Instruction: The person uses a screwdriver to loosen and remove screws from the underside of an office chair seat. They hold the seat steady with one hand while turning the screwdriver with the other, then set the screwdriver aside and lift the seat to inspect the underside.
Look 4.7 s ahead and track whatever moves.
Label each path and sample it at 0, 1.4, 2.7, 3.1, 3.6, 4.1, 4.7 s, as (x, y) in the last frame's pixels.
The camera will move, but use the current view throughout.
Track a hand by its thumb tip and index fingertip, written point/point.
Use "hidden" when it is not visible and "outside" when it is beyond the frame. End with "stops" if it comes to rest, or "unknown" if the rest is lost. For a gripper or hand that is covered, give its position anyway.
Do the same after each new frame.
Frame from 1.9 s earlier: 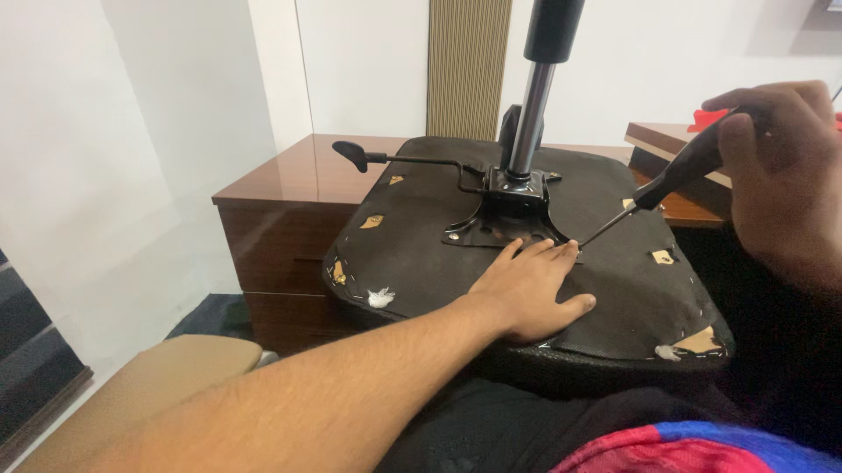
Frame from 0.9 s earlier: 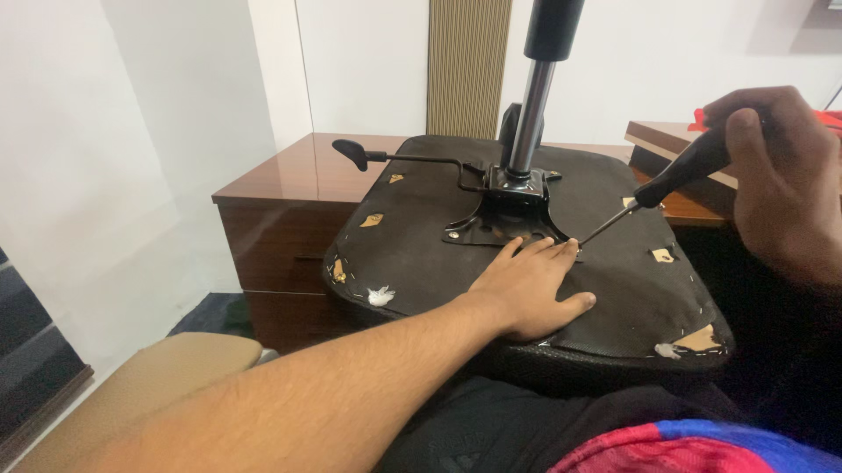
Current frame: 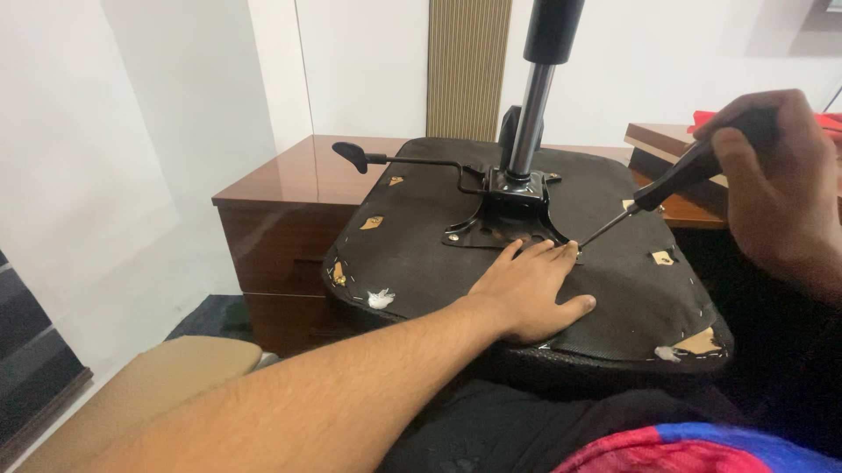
black-handled screwdriver: (672, 179) (667, 181) (714, 246) (716, 322) stops
right hand: (723, 121)/(730, 120) (724, 134)/(720, 121) (642, 187)/(658, 173) (604, 268)/(593, 260) (608, 277)/(584, 256) stops

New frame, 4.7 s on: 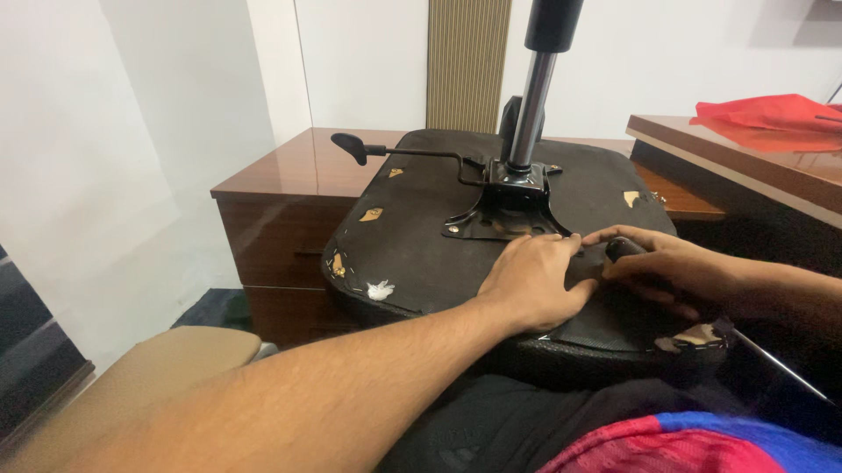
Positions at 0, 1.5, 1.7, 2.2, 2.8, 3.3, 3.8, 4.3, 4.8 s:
left hand: (589, 285)/(576, 242) (580, 281)/(575, 234) (585, 280)/(577, 234) (582, 278)/(576, 227) (581, 279)/(578, 253) (580, 279)/(575, 218) (580, 279)/(575, 229) stops

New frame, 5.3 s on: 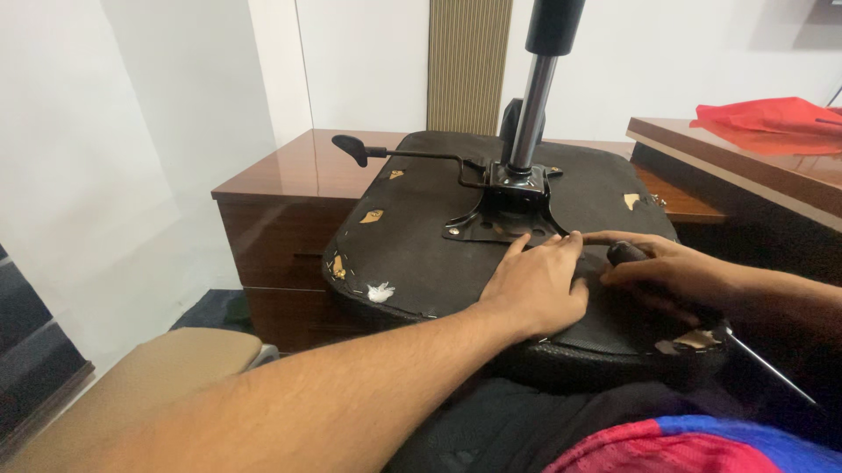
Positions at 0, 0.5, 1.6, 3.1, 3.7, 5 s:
left hand: (578, 285)/(571, 231) (581, 284)/(571, 233) (582, 285)/(576, 234) (577, 286)/(570, 239) (582, 285)/(574, 248) (580, 289)/(572, 234)

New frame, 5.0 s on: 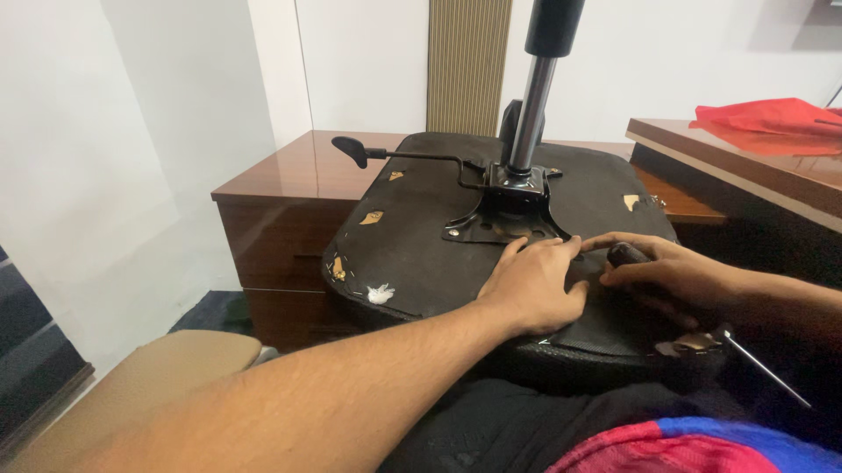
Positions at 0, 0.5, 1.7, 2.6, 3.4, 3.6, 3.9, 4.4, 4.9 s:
black-handled screwdriver: (707, 319) (707, 320) (675, 174) (664, 161) (664, 159) (665, 153) (664, 157) stops
left hand: (580, 290)/(572, 236) (582, 289)/(572, 240) (584, 288)/(585, 233) (579, 289)/(570, 236) (582, 288)/(573, 237) (582, 288)/(571, 237) (582, 286)/(571, 237) (584, 286)/(576, 233) (581, 248)/(578, 239)
right hand: (602, 278)/(584, 250) (603, 278)/(587, 250) (604, 273)/(585, 243) (604, 274)/(589, 252) (690, 121)/(727, 77) (695, 117)/(740, 67) (685, 128)/(731, 78) (678, 132)/(729, 77) (685, 127)/(738, 72)

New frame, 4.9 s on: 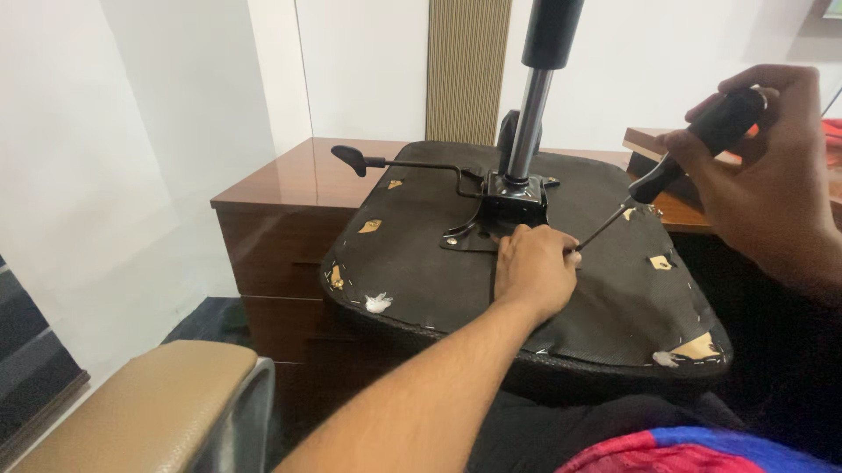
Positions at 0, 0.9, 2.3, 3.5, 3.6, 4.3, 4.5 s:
black-handled screwdriver: (666, 171) (651, 170) (649, 162) stops
left hand: (579, 257)/(576, 248) (577, 262)/(568, 266) (577, 258)/(569, 266) (576, 255)/(571, 250) (576, 253)/(570, 248) (580, 252)/(574, 256) (577, 254)/(573, 247)
right hand: (679, 139)/(731, 86) (675, 126)/(681, 96) (699, 103)/(680, 91) (692, 104)/(693, 83) (693, 102)/(702, 64) (694, 104)/(686, 90) (688, 106)/(700, 68)

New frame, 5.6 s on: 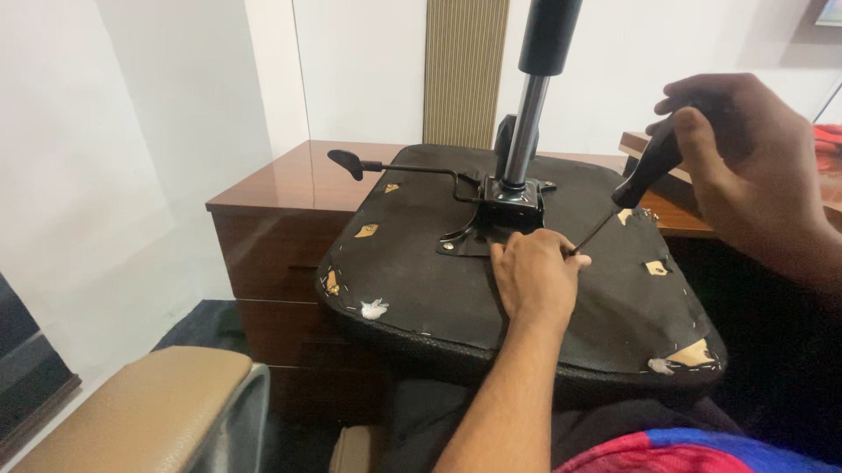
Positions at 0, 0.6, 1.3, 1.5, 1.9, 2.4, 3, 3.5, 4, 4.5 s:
right hand: (684, 123)/(685, 102) (670, 121)/(672, 99) (692, 122)/(680, 121) (700, 110)/(682, 116) (685, 116)/(696, 81) (689, 116)/(680, 117) (666, 125)/(687, 81) (682, 124)/(685, 116) (676, 128)/(682, 102) (699, 121)/(695, 130)

